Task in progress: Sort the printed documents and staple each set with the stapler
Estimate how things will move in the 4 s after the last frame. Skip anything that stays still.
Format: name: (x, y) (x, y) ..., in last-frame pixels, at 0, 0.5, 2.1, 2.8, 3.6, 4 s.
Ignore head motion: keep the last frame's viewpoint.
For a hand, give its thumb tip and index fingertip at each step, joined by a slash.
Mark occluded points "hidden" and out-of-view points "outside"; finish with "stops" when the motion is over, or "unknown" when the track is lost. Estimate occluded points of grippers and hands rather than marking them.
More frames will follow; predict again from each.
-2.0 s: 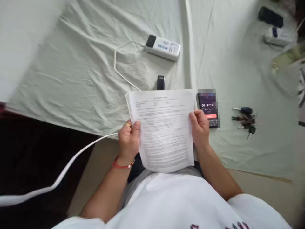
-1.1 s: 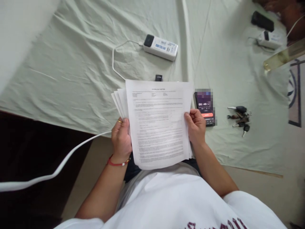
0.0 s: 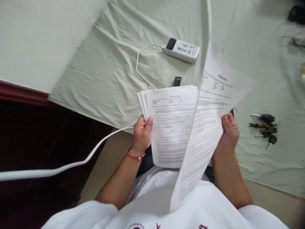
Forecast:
stack of printed documents: (171, 126) (178, 128) (176, 128) (181, 123) (175, 127) (172, 128)
left hand: (154, 117)/(155, 113) (156, 119)/(154, 116) (157, 121)/(153, 116) (152, 118)/(150, 113) (156, 120)/(142, 110) (157, 121)/(155, 118)
right hand: (223, 115)/(223, 116) (202, 120)/(207, 114) (206, 114)/(203, 109) (218, 113)/(216, 114) unknown

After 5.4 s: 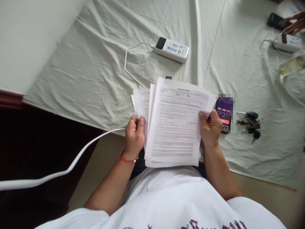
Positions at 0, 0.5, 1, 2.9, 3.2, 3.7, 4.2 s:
stack of printed documents: (173, 124) (174, 122) (176, 122) (167, 122) (178, 125) (177, 126) (175, 130)
left hand: (143, 118)/(142, 122) (141, 117)/(141, 119) (146, 118)/(137, 109) (145, 119)/(144, 111) (146, 119)/(146, 113) (148, 122)/(139, 107) (148, 121)/(148, 113)
right hand: (201, 112)/(201, 116) (203, 112)/(202, 111) (206, 111)/(206, 107) (221, 110)/(216, 107) (210, 111)/(207, 116) (207, 111)/(204, 116) (204, 112)/(204, 107)

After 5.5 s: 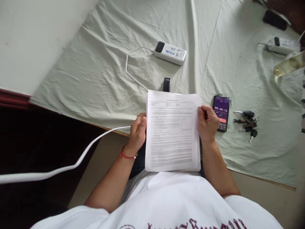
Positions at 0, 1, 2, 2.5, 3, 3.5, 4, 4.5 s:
stack of printed documents: (173, 131) (169, 129) (165, 138) (164, 141) (165, 143) (163, 131) (172, 133) (173, 132)
left hand: (145, 117)/(152, 116) (148, 125)/(149, 118) (157, 128)/(160, 124) (155, 123)/(158, 126) (155, 123)/(155, 126) (145, 121)/(146, 111) (162, 126)/(165, 120) (159, 126)/(164, 119)
right hand: (200, 109)/(198, 109) (191, 116)/(188, 112) (162, 102)/(159, 95) (155, 109)/(148, 100) (151, 112)/(142, 101) (181, 132)/(177, 126) (188, 128)/(185, 125) (190, 127)/(187, 124)

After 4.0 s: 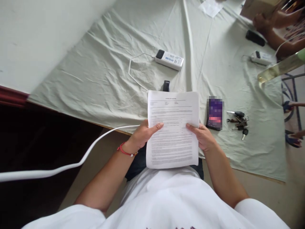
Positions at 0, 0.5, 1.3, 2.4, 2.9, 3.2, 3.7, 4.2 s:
left hand: (163, 122)/(165, 118) (161, 122)/(164, 117) (165, 129)/(166, 119) (156, 111)/(153, 117) (151, 109)/(150, 112) (151, 107)/(154, 112) (154, 107)/(157, 108) (160, 112)/(159, 110)
right hand: (187, 125)/(184, 123) (188, 124)/(185, 123) (191, 125)/(186, 123) (194, 123)/(189, 124) (193, 124)/(188, 122) (196, 125)/(190, 122) (197, 125)/(191, 122) (185, 105)/(179, 98)

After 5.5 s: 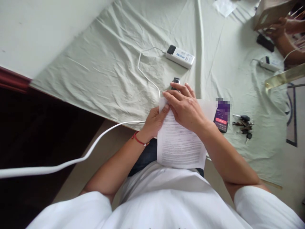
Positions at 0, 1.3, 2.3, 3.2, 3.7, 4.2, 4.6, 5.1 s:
stack of printed documents: (182, 134) (181, 138) (183, 136) (184, 134) (185, 135) (181, 138) (178, 140) (176, 106)
black stapler: (175, 84) (175, 84) (175, 84) (175, 92) (174, 93) (177, 93) (177, 90) hidden
right hand: (170, 102)/(159, 94) (179, 100)/(181, 108) (183, 99)/(182, 103) (164, 77)/(166, 74) (166, 81)/(163, 80) (180, 77)/(180, 71) (203, 118)/(209, 109) (197, 116)/(193, 112)

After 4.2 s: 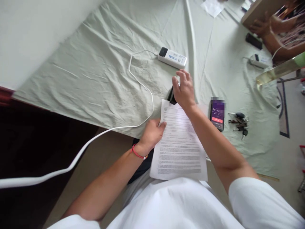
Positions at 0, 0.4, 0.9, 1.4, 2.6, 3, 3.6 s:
stack of printed documents: (179, 140) (176, 143) (172, 109) (176, 106) (173, 105) (173, 105) (175, 107)
right hand: (174, 79)/(174, 73) (199, 119)/(205, 110) (193, 118)/(190, 114) (194, 114)/(198, 112) unknown

